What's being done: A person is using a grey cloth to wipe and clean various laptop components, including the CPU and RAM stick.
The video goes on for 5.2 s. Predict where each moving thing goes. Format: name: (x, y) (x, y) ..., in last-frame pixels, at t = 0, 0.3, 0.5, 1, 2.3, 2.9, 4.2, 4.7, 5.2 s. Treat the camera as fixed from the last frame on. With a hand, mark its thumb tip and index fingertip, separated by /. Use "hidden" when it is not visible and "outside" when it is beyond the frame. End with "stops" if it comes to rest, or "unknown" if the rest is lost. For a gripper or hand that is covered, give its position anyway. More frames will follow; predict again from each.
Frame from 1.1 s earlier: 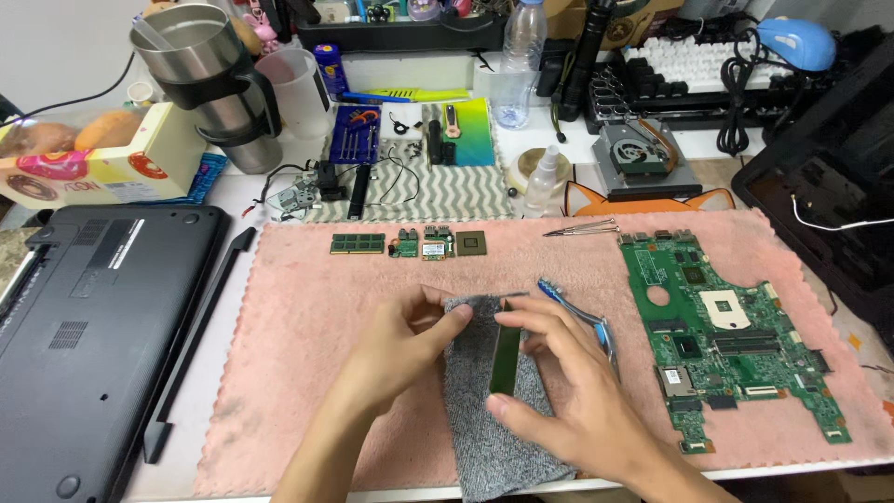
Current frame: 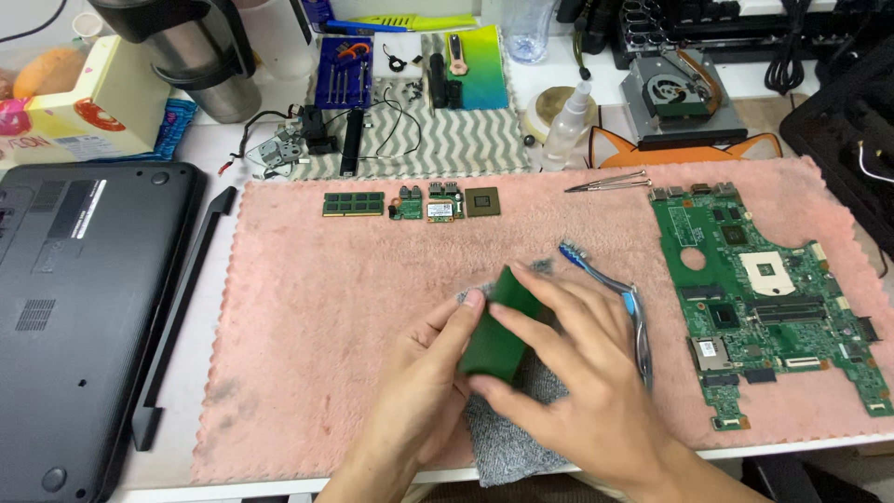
green touchpad circuit board: (500, 326) (501, 312) (505, 304) (484, 331) (532, 276) (613, 260) (520, 317) (300, 263) (277, 204)
grey cloth: (514, 398) (518, 394) (511, 393) (505, 393) (531, 392) (498, 347) stops
left hand: (479, 306)/(508, 293) (471, 306)/(510, 294) (468, 310)/(503, 302) (464, 309)/(505, 303) (466, 325)/(503, 331) (435, 287)/(429, 235) (511, 375)/(456, 242) (326, 312)/(250, 189) (272, 244)/(274, 134)
right hand: (477, 379)/(496, 315) (470, 361)/(488, 306) (478, 353)/(494, 297) (468, 387)/(475, 314) (507, 332)/(534, 258) (697, 247)/(586, 227) (585, 281)/(507, 278) (526, 314)/(490, 302) unknown

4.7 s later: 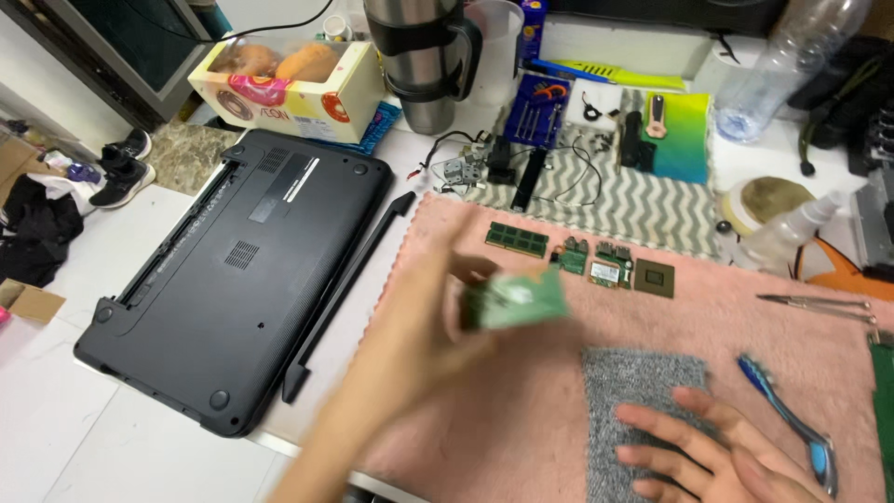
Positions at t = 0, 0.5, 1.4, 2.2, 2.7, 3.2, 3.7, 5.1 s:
green touchpad circuit board: (513, 300) (469, 222) hidden (469, 226) (469, 226) (464, 226) (494, 229) (494, 229)
grey cloth: (645, 426) (645, 426) (645, 426) (645, 426) (645, 426) (645, 426) (645, 426) (492, 378)
green RAM stick: (517, 239) (517, 239) (520, 228) (535, 235) (533, 243) stops
left hand: (499, 345)/(475, 212) (442, 253)/(480, 157) (540, 254)/(569, 171) (552, 250)/(555, 182) (441, 260)/(494, 178) (452, 263)/(502, 172) (490, 266)/(548, 179) (457, 353)/(459, 255)

